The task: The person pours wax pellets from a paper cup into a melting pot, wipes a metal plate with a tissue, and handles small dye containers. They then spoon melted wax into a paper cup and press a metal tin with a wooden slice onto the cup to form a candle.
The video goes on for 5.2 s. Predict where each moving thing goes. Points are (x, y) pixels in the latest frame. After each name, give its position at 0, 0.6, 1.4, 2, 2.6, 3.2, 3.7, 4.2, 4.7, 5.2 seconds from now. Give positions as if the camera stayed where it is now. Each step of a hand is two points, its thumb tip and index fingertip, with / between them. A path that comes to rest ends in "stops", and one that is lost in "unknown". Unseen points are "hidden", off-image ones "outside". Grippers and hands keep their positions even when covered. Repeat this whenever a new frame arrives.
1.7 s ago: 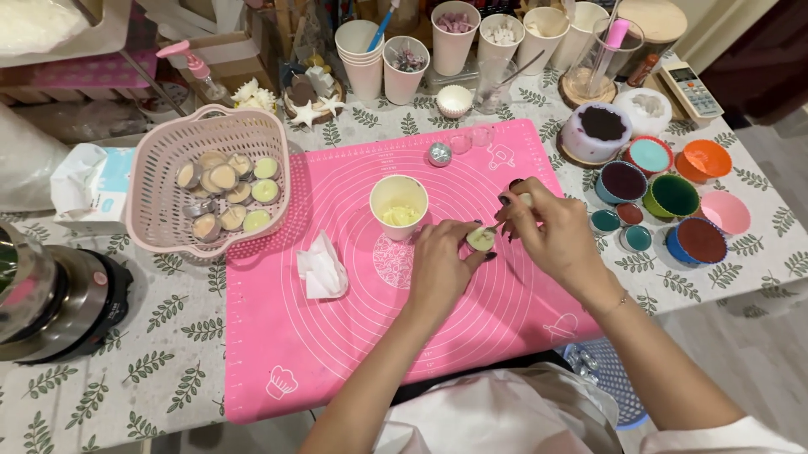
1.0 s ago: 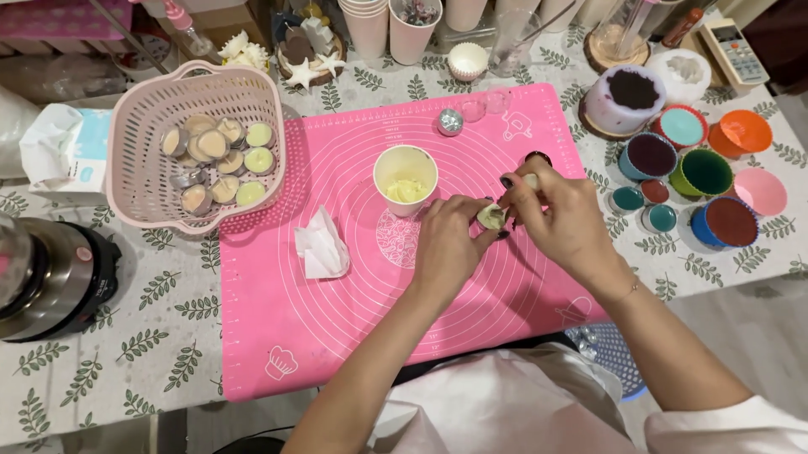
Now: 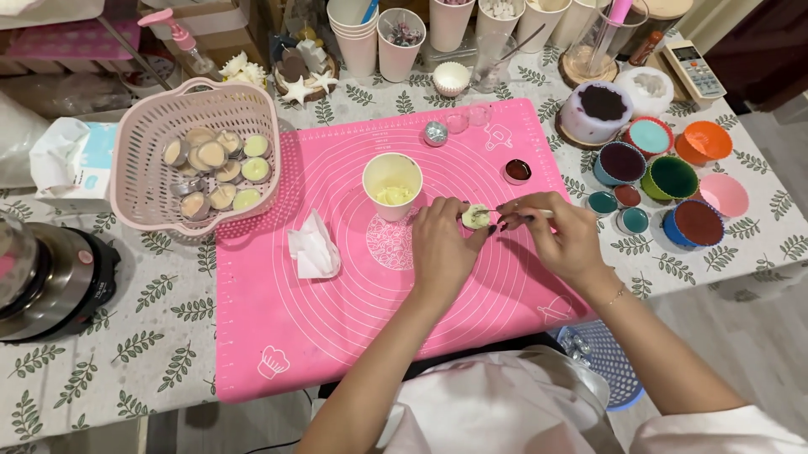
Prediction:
small metal tealight tin with pale green wax: (476, 217) (476, 216) (477, 212) (484, 176) (352, 138) (394, 146) (390, 154) (386, 152) (382, 159) (386, 166)
small metal spatula with cream handle: (520, 212) (520, 203) (508, 182) (536, 160) (419, 164) (458, 162) (452, 166) (452, 181) (436, 187) (441, 186)
left hand: (486, 230)/(467, 214) (486, 236)/(468, 194) (482, 229)/(472, 203) (494, 211)/(467, 160) (334, 122)/(350, 140) (380, 130)/(385, 146) (377, 134)/(387, 148) (372, 131)/(386, 145) (374, 127)/(391, 172) (375, 140)/(392, 167)
right hand: (526, 207)/(522, 205) (526, 195)/(526, 192) (512, 168)/(508, 172) (539, 147)/(532, 149) (430, 174)/(416, 150) (475, 173)/(457, 156) (469, 173)/(449, 162) (459, 192)/(445, 176) (448, 212)/(441, 183) (458, 208)/(452, 181)

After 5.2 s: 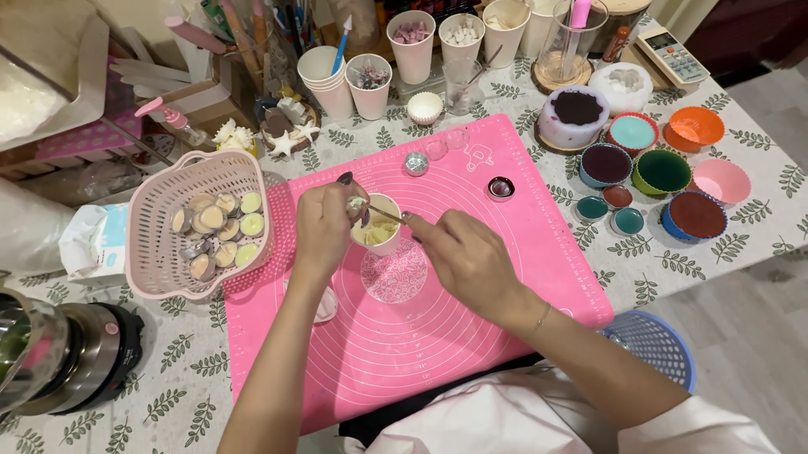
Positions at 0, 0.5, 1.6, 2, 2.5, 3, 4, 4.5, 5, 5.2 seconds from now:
small metal tealight tin with pale green wax: (356, 207) (357, 199) (372, 201) (350, 187) (333, 195) (355, 195) (365, 195) (358, 202) stops
small metal spatula with cream handle: (401, 221) (417, 197) (418, 210) (418, 214) (399, 219) hidden hidden hidden hidden hidden
left hand: (340, 185)/(364, 206) (343, 176)/(366, 202) (355, 177)/(364, 209) (329, 167)/(348, 193) (308, 174)/(355, 181) (345, 200)/(360, 169) (354, 202)/(369, 184) (359, 220)/(367, 188) (361, 222)/(364, 198) (361, 222)/(365, 196)
right hand: (423, 238)/(409, 215) (436, 211)/(418, 192) (435, 230)/(422, 208) (435, 223)/(425, 205) (399, 233)/(386, 208) (378, 200)/(365, 181) (375, 200)/(367, 185) (377, 195)/(376, 183) stops

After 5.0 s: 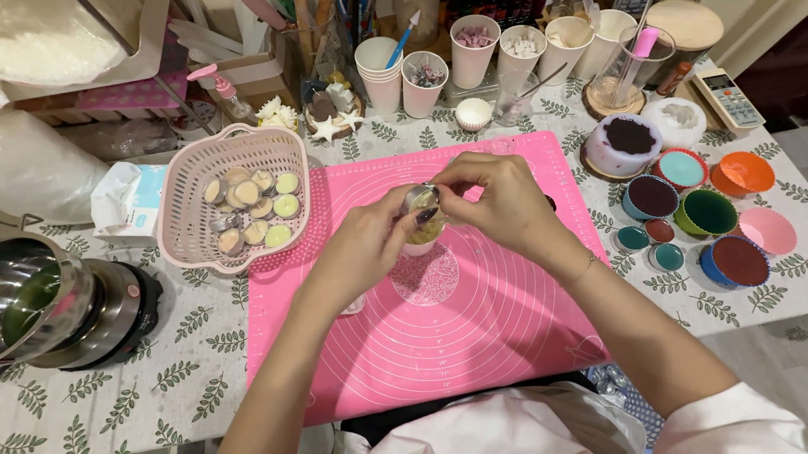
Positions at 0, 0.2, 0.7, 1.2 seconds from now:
left hand: (414, 219)/(419, 196) (413, 219)/(420, 195) (411, 216)/(419, 189) (413, 210)/(419, 180)

